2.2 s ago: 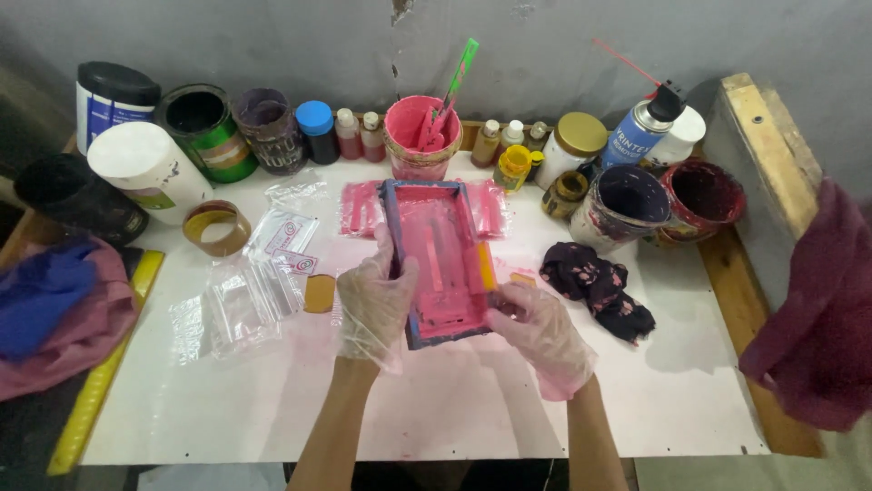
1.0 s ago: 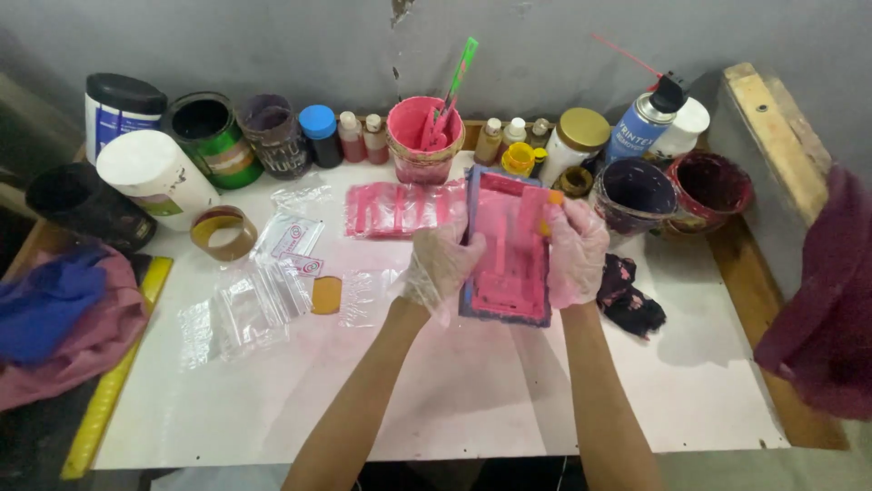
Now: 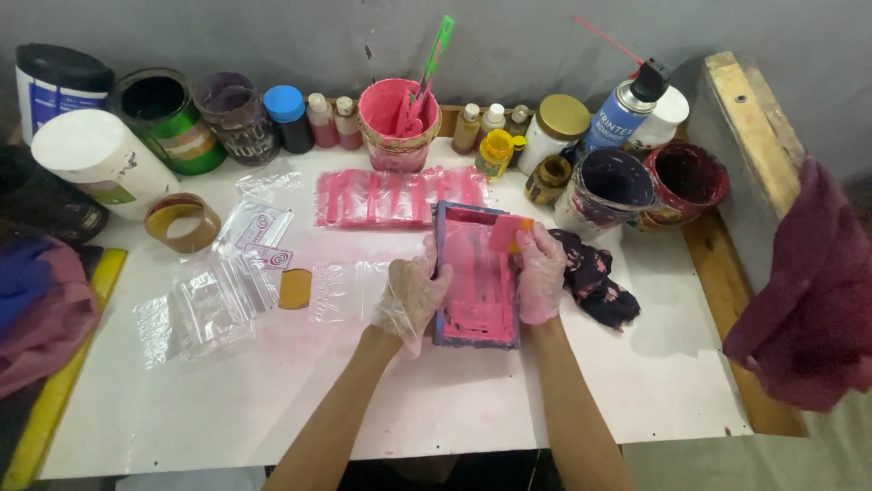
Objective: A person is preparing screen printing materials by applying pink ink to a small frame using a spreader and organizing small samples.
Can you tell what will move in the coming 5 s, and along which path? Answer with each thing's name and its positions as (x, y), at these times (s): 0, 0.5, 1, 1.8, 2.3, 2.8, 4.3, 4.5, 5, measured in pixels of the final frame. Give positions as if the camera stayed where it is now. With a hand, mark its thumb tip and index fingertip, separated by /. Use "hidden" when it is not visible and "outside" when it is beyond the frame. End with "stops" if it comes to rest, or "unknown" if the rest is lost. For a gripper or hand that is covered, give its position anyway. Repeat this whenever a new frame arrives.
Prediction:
blue screen printing frame with pink ink: (477, 277) (472, 279) (469, 281) (468, 282) (556, 214) (489, 283) (475, 289) stops
small yellow ink-covered squeegee: (511, 235) (518, 239) (494, 244) (474, 228) (623, 142) (522, 218) (500, 230) stops
left hand: (455, 272)/(437, 245) (451, 277)/(436, 240) (448, 278)/(435, 242) (453, 282)/(441, 243) (526, 203)/(510, 157) (466, 278)/(446, 242) (455, 288)/(435, 254) (453, 286)/(432, 253) (445, 277)/(430, 255)
right hand: (514, 231)/(516, 222) (518, 228)/(516, 221) (501, 240)/(503, 238) (483, 232)/(480, 224) (636, 137)/(628, 148) (522, 201)/(528, 197) (509, 226)/(504, 230) stops

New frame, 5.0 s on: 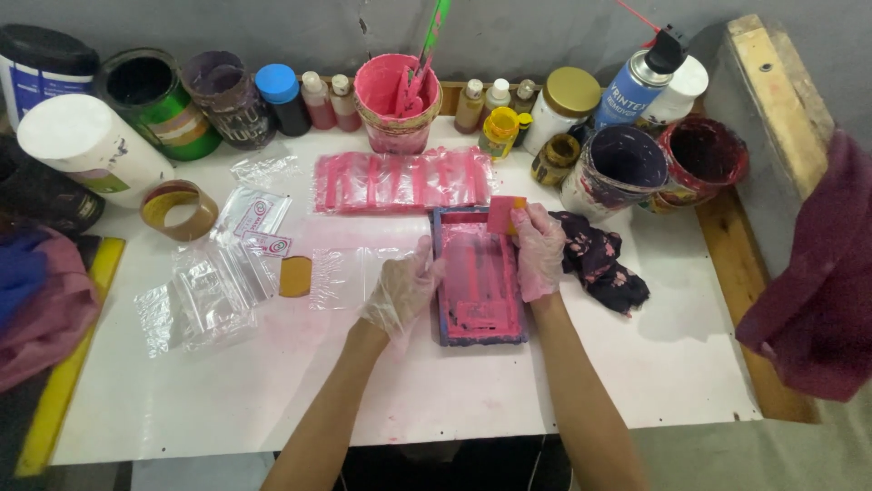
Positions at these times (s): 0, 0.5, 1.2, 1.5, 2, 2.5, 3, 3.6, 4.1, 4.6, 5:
small yellow ink-covered squeegee: (507, 215) (506, 220) (505, 227) (504, 228) (505, 226) (506, 222) (501, 225) (499, 228) (494, 233) stops
left hand: (447, 264)/(432, 241) (450, 242)/(433, 217) (449, 257)/(426, 248) (444, 253)/(425, 248) (446, 267)/(432, 252) (452, 257)/(435, 240) (437, 250)/(429, 231) (408, 247)/(416, 228) (435, 314)/(441, 226) stops
right hand: (510, 209)/(508, 210) (514, 217)/(514, 213) (510, 226)/(511, 217) (509, 228)/(509, 219) (509, 225)/(510, 216) (515, 216)/(511, 213) (505, 223)/(506, 212) (503, 225)/(503, 216) (500, 230)/(500, 223) (510, 227)/(512, 224) (510, 267)/(518, 264)

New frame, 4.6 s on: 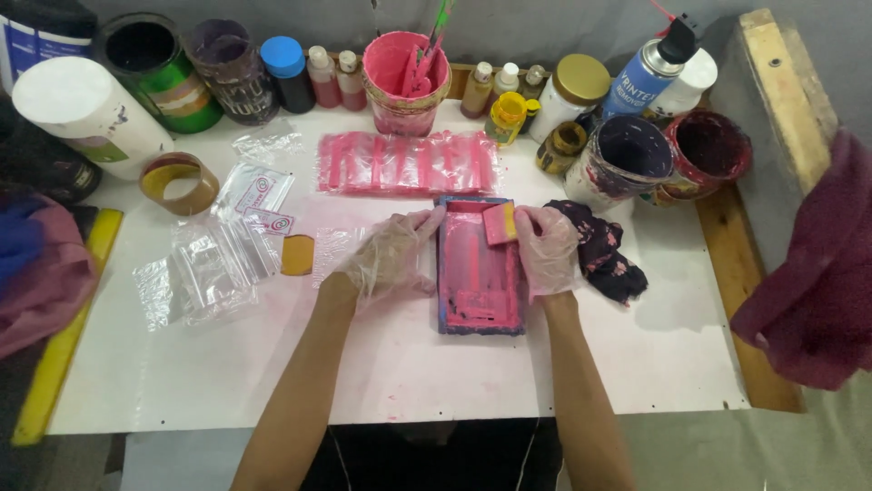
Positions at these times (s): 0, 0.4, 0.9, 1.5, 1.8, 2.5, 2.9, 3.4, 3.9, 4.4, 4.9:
blue screen printing frame with pink ink: (478, 266) (478, 263) (485, 263) (539, 232) (516, 241) (538, 221) (549, 217) (544, 215) (539, 217) (481, 262) (470, 268)
small yellow ink-covered squeegee: (500, 224) (501, 221) (505, 221) (561, 190) (536, 201) (559, 180) (574, 175) (568, 172) (562, 174) (506, 220) (493, 227)
strip of clear plastic bags: (335, 251) (335, 251) (335, 251) (335, 251) (335, 251) (407, 264) (412, 263) (411, 261) (404, 263) (334, 254) (334, 254)
left hand: (436, 296)/(445, 212) (435, 297)/(441, 209) (435, 292)/(442, 227) (439, 286)/(444, 229) (367, 233)/(372, 205) (337, 243)/(344, 221) (336, 238)/(329, 241) (343, 247)/(333, 246) (326, 237)/(328, 231) (377, 207)/(377, 194) (441, 236)/(432, 209)
right hand: (515, 211)/(517, 209) (513, 253)/(520, 250) (517, 265)/(519, 259) (564, 251)/(564, 237) (544, 258)/(543, 247) (572, 236)/(569, 224) (585, 233)/(582, 221) (582, 228)/(583, 214) (571, 230)/(572, 218) (518, 273)/(520, 270) (507, 279)/(507, 279)

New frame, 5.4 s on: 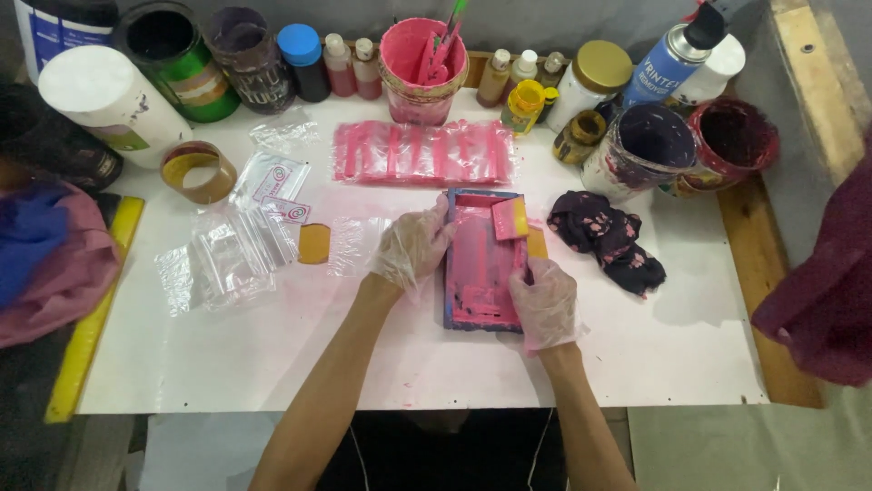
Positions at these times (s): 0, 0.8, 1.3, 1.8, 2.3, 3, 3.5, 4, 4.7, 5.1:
small yellow ink-covered squeegee: (510, 218) (510, 218) (510, 218) (511, 219) (509, 217) (480, 216) (483, 217) (486, 214) (481, 282) (477, 225)
left hand: (455, 229)/(444, 202) (457, 227)/(445, 201) (456, 220)/(446, 200) (460, 275)/(473, 195) (457, 282)/(472, 200) (455, 282)/(470, 201) (456, 283)/(464, 194) stops
right hand: (521, 271)/(523, 275) (522, 271)/(525, 271) (529, 263)/(533, 263) (522, 219)/(530, 224) (516, 214)/(514, 210) (492, 220)/(495, 216) (492, 221)/(493, 222) (489, 220)/(490, 217) (476, 282)/(487, 281) (476, 230)/(485, 227)

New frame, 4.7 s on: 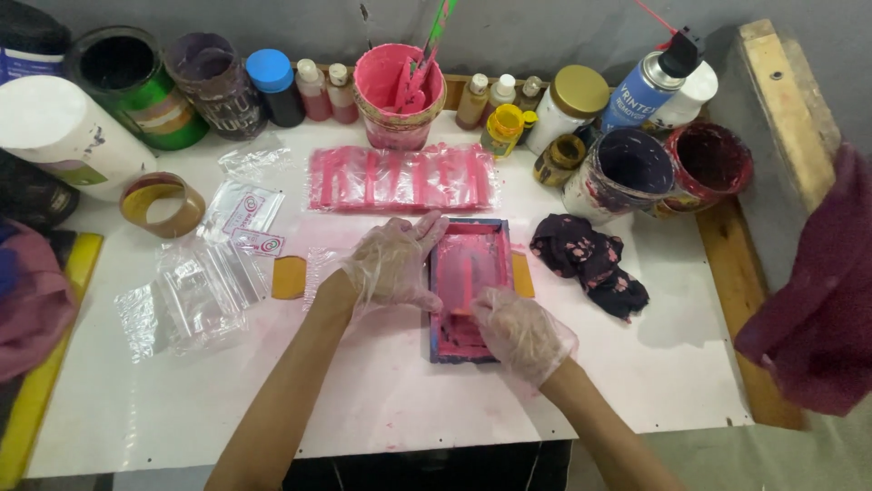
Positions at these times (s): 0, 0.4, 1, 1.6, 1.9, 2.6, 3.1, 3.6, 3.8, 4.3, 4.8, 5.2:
small yellow ink-covered squeegee: (465, 315) (459, 252) (466, 326) (460, 241) (464, 303) (460, 232) (467, 334) (466, 257) (464, 240) (465, 340) (469, 228) (473, 230)
right hand: (459, 315)/(470, 313) (459, 259)/(468, 255) (474, 334)/(477, 322) (460, 239)/(471, 247) (480, 307)/(476, 306) (469, 234)/(473, 245) (498, 333)/(478, 320) (464, 263)/(470, 268) (466, 245)/(474, 247) (484, 346)/(478, 337) (478, 223)/(477, 213) (531, 247)/(525, 230)

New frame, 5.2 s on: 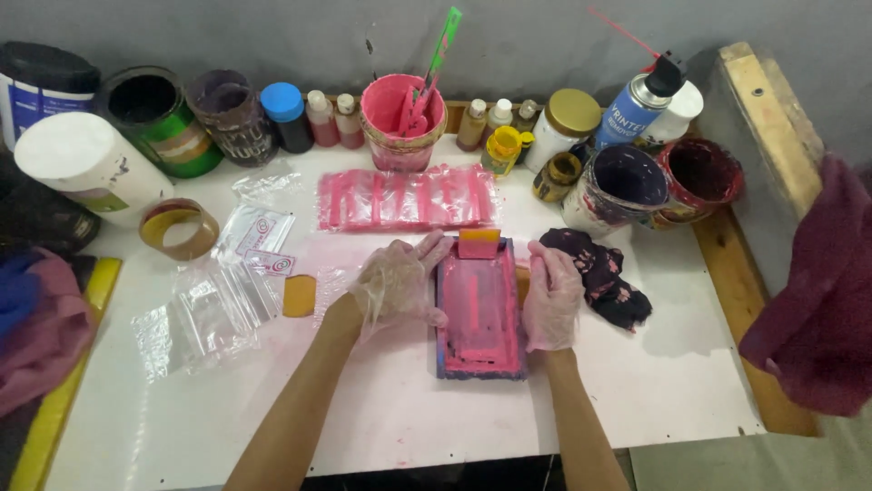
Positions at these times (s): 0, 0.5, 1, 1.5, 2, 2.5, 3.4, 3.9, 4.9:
blue screen printing frame with pink ink: (478, 307) (478, 308) (485, 306) (578, 264) (586, 253) (599, 268) (526, 282) (568, 257) (570, 247)
small yellow ink-covered squeegee: (478, 244) (478, 244) (482, 240) (582, 186) (594, 173) (610, 189) (529, 208) (575, 182) (577, 170)
strip of clear plastic bags: (334, 289) (334, 289) (334, 289) (334, 289) (334, 289) (398, 295) (428, 298) (420, 294) (397, 301)
left hand: (449, 332)/(453, 241) (432, 275)/(439, 231) (433, 298)/(438, 232) (433, 291)/(434, 243) (490, 274)/(499, 244) (505, 268)/(511, 251) (439, 252)/(445, 234) (354, 299)/(354, 268) (505, 287)/(512, 250)
right hand: (534, 260)/(527, 243) (510, 278)/(510, 267) (508, 279)/(509, 270) (605, 243)/(604, 227) (621, 227)/(621, 210) (632, 243)/(632, 225) (557, 244)/(556, 234) (601, 223)/(603, 211) (605, 219)/(602, 205)

